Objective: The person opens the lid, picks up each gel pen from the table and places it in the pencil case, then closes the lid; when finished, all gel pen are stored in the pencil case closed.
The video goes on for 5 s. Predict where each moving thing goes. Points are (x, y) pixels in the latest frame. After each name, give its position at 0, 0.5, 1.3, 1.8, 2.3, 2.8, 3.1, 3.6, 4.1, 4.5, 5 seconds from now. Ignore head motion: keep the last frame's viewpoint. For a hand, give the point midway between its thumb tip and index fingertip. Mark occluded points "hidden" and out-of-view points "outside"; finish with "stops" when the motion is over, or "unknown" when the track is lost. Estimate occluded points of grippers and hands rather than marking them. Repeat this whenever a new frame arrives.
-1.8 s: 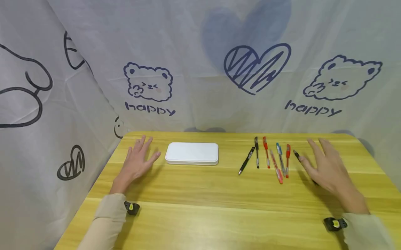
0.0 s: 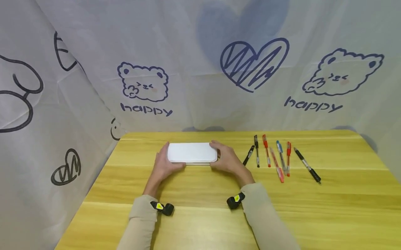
black and clear retractable pen: (307, 165) (307, 165) (307, 165) (307, 165) (307, 165) (307, 165) (307, 165) (306, 164) (305, 163) (305, 162) (292, 156)
right hand: (210, 151) (209, 152) (211, 143) (213, 145) (213, 144) (232, 143) (253, 143) (289, 146) (297, 159) (297, 157) (286, 153)

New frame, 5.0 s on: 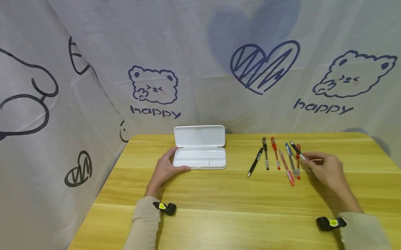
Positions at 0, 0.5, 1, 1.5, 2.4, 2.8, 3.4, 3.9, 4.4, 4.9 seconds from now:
black and clear retractable pen: (303, 158) (287, 156) (267, 158) (251, 153) (215, 147) (205, 152) (199, 157) stops
right hand: (296, 155) (282, 155) (262, 155) (246, 151) (218, 143) (207, 148) (204, 153) (204, 152) (217, 143) (243, 142)

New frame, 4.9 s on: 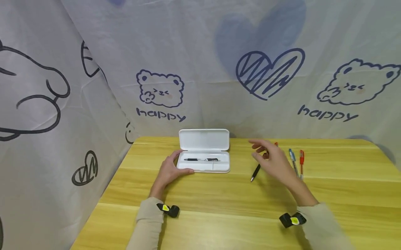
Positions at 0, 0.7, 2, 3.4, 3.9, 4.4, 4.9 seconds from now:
red capped gel pen: (302, 166) hidden (308, 159) (233, 148) (212, 152) (208, 156) (205, 159)
right hand: (247, 146) (291, 146) (304, 160) (237, 148) (218, 150) (213, 153) (213, 155)

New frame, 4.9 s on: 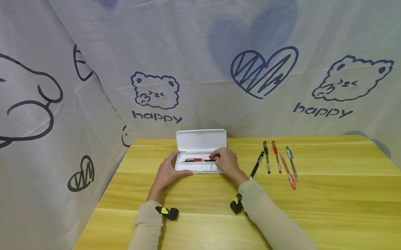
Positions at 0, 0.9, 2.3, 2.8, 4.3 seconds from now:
blue capped gel pen: (292, 162) (292, 162) (294, 163) (290, 159) (229, 148)
right hand: (210, 155) (234, 147) (289, 163) (289, 160) (234, 148)

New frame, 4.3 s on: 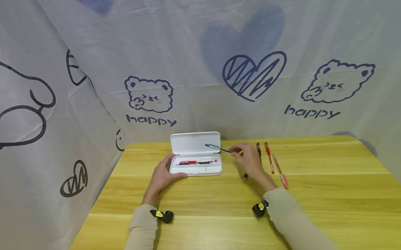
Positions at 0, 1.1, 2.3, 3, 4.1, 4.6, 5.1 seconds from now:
blue capped gel pen: (223, 150) (199, 157) stops
pinkish-red gel pen: (281, 172) (281, 172) (281, 172) hidden (276, 163) (240, 155) (213, 152)
right hand: (228, 150) (204, 154) (225, 148) (261, 155) (272, 163) (242, 156) (216, 151)

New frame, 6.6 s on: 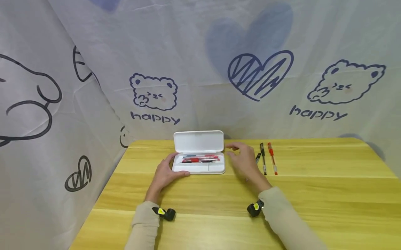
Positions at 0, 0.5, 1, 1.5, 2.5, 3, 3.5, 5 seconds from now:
red capped gel pen: (273, 158) (273, 158) (274, 158) (277, 157) (231, 146) (212, 147) (203, 154) (202, 154)
right hand: (224, 148) (253, 148) (270, 160) (275, 161) (238, 150) (219, 148) (210, 151) (257, 154)

